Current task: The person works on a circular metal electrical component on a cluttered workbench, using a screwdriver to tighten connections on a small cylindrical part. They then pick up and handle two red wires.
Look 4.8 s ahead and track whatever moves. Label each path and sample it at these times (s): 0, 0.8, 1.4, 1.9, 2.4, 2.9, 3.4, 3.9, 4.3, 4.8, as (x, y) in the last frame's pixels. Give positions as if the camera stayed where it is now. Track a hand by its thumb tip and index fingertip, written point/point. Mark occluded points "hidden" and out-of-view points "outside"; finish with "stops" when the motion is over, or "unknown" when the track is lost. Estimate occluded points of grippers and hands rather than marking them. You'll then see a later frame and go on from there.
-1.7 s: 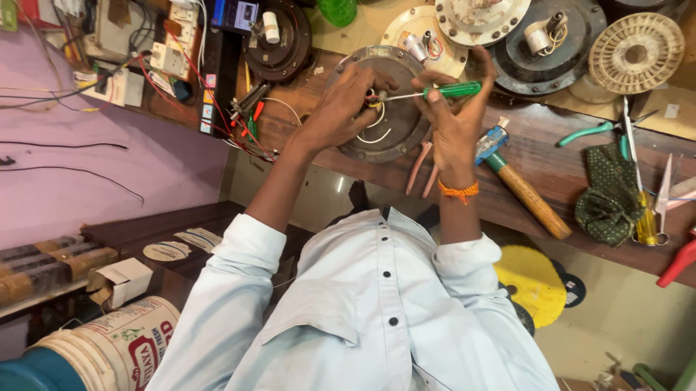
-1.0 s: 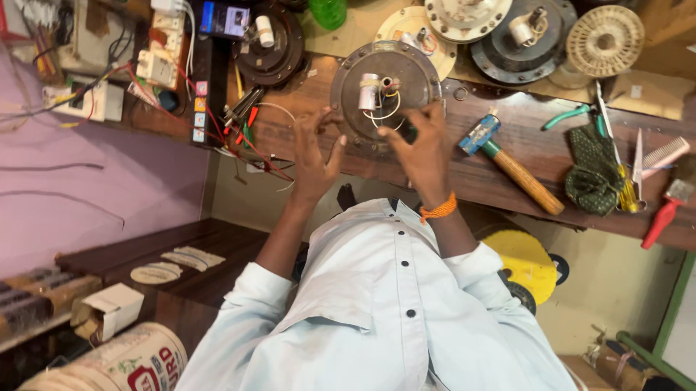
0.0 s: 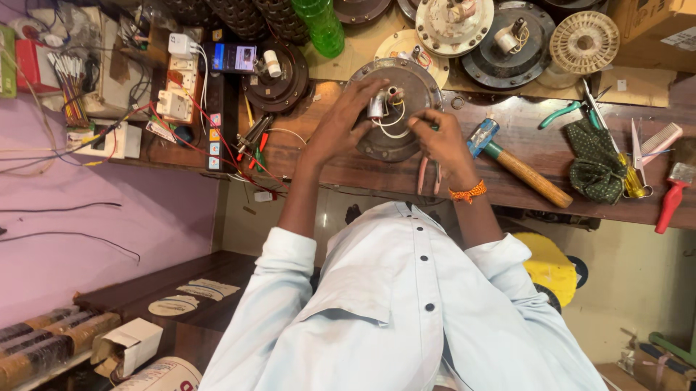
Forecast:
left hand: (373, 129)/(385, 83) (407, 139)/(406, 120) (403, 111)/(402, 101) (402, 118)/(401, 112) (403, 115)/(403, 109) (400, 114)/(400, 109) (405, 115)/(402, 113) (392, 117)/(402, 109) (400, 112)/(403, 100) (399, 114)/(403, 105)
right hand: (408, 120)/(404, 123) (419, 110)/(418, 110) (420, 114)/(424, 108) (420, 110)/(423, 104) (421, 113)/(423, 106) (421, 112)/(423, 106) (422, 111)/(423, 106) (416, 108)/(423, 104) (413, 116)/(420, 103) (413, 110)/(414, 108)

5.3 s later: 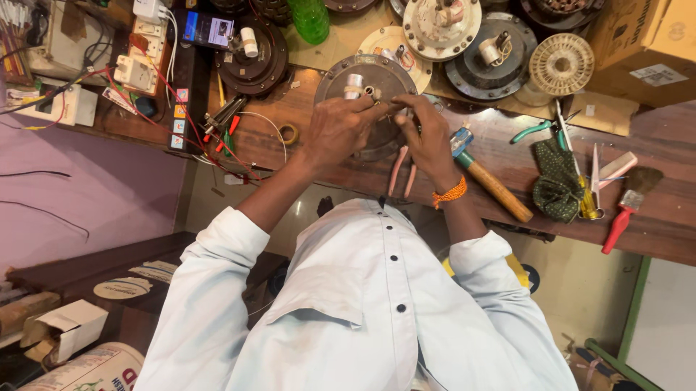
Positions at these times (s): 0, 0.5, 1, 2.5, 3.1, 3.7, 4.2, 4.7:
green-handled screwdriver: hidden hidden (416, 124) hidden (422, 121) (426, 124) (432, 130) (426, 121)
left hand: (368, 122)/(384, 108) (375, 118)/(385, 104) (378, 120)/(387, 106) (386, 110)/(388, 105) (389, 115)/(401, 97) (399, 113)/(398, 108) (389, 116)/(394, 83) (386, 113)/(391, 49)
right hand: (398, 118)/(401, 103) (403, 109)/(392, 121) (395, 115)/(402, 105) (409, 104)/(398, 107) (405, 104)/(410, 101) (409, 106)/(408, 113) (417, 114)/(413, 97) (398, 116)/(396, 105)

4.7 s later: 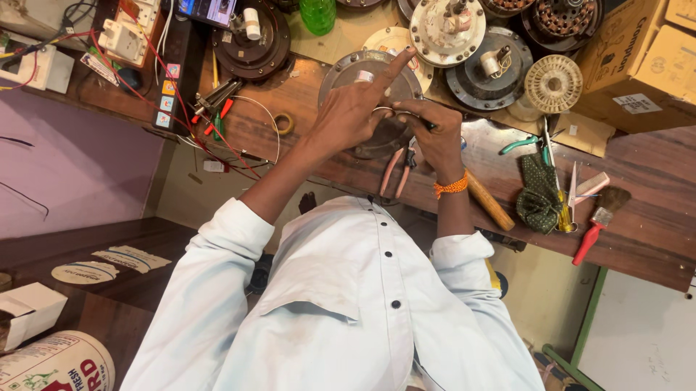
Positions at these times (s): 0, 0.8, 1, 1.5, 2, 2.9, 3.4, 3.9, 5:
green-handled screwdriver: (426, 124) (465, 133) (475, 135) (498, 140) (434, 124) (406, 134) (381, 115) (391, 119) (379, 117)
left hand: (388, 112)/(403, 48) (395, 121)/(419, 60) (386, 95)/(367, 35) (391, 76)/(382, 62) (371, 124)/(371, 53) (349, 106)/(355, 82) (353, 109)/(345, 85) (360, 115)/(363, 69) (348, 103)/(360, 79)
right hand: (400, 117)/(399, 105) (400, 107)/(402, 101) (405, 106)/(408, 106) (576, 128)/(579, 109) (458, 108)/(455, 96) (409, 136)/(397, 126) (370, 104)/(380, 101) (377, 110)/(374, 101) (368, 109)/(369, 109)

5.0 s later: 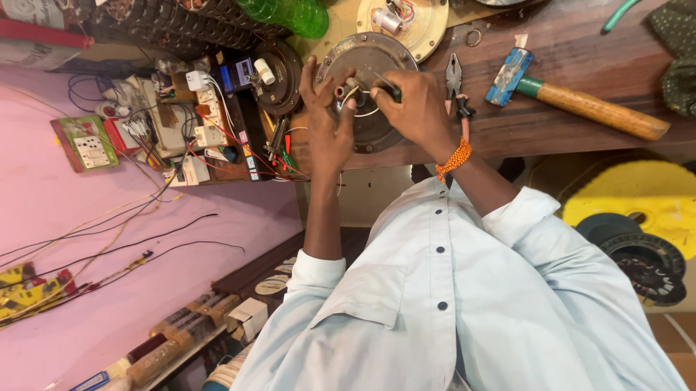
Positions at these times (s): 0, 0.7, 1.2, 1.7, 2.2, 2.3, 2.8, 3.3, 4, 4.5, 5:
green-handled screwdriver: (393, 90) (390, 89) (384, 91) (384, 84) (495, 61) (500, 59) (452, 70) (411, 92) (402, 90) (411, 73) (415, 77)
left hand: (353, 98)/(348, 70) (365, 109)/(308, 55) (361, 110)/(329, 48) (362, 101)/(322, 47) (348, 108)/(333, 38) (350, 108)/(332, 38) (356, 104)/(329, 43) stops
right hand: (375, 90)/(379, 88) (372, 87)/(376, 84) (365, 92)/(380, 91) (364, 89)/(385, 87) (488, 65)/(520, 26) (488, 75)/(519, 22) (448, 59)/(477, 21) (411, 87)/(426, 77) (401, 94)/(412, 82) (396, 73)/(418, 45) (405, 75)/(424, 45)

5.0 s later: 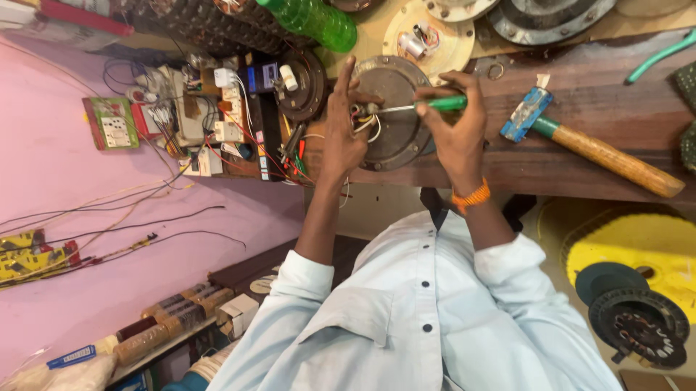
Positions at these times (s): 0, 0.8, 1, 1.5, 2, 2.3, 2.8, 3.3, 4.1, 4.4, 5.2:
green-handled screwdriver: (430, 105) (442, 87) (437, 86) (583, 73) (554, 136) (539, 158) (532, 149) (550, 158) (568, 160) (573, 161) (567, 155)
left hand: (368, 122)/(348, 60) (377, 109)/(366, 47) (379, 105)/(364, 44) (382, 118)/(337, 68) (387, 117)/(375, 106) (377, 119)/(368, 118) (380, 123)/(372, 118) (381, 113)/(375, 114) (398, 109)/(387, 110) (396, 110)/(387, 110) (356, 107)/(348, 103)
right hand: (420, 102)/(442, 76) (433, 84)/(456, 56) (431, 91)/(463, 45) (562, 67)/(587, 52) (525, 118)/(520, 133) (509, 151)/(509, 159) (502, 143)/(504, 150) (520, 146)/(517, 153) (544, 144)/(539, 155) (550, 145)/(545, 156) (536, 153)/(545, 136)

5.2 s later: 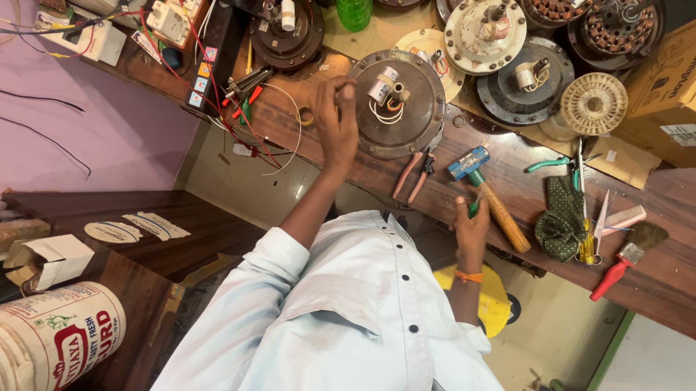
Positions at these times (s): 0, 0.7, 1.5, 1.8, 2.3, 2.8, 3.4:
green-handled screwdriver: (474, 206) (500, 179) stops
pair of red wires: (221, 115) (221, 115) (221, 115) (186, 143) (205, 191) (204, 271) (201, 319)
left hand: (360, 89)/(352, 81) (331, 87)/(311, 64) (242, 161)/(239, 155) (264, 161)/(242, 134) (284, 192)/(290, 202) (281, 214)/(306, 220) (245, 211)/(268, 210)
right hand: (459, 197)/(466, 187) (468, 191)/(464, 190) (380, 249)/(380, 245) (368, 293)/(369, 289) (381, 326)/(382, 319) (361, 269)/(364, 244) (438, 266)/(422, 262)

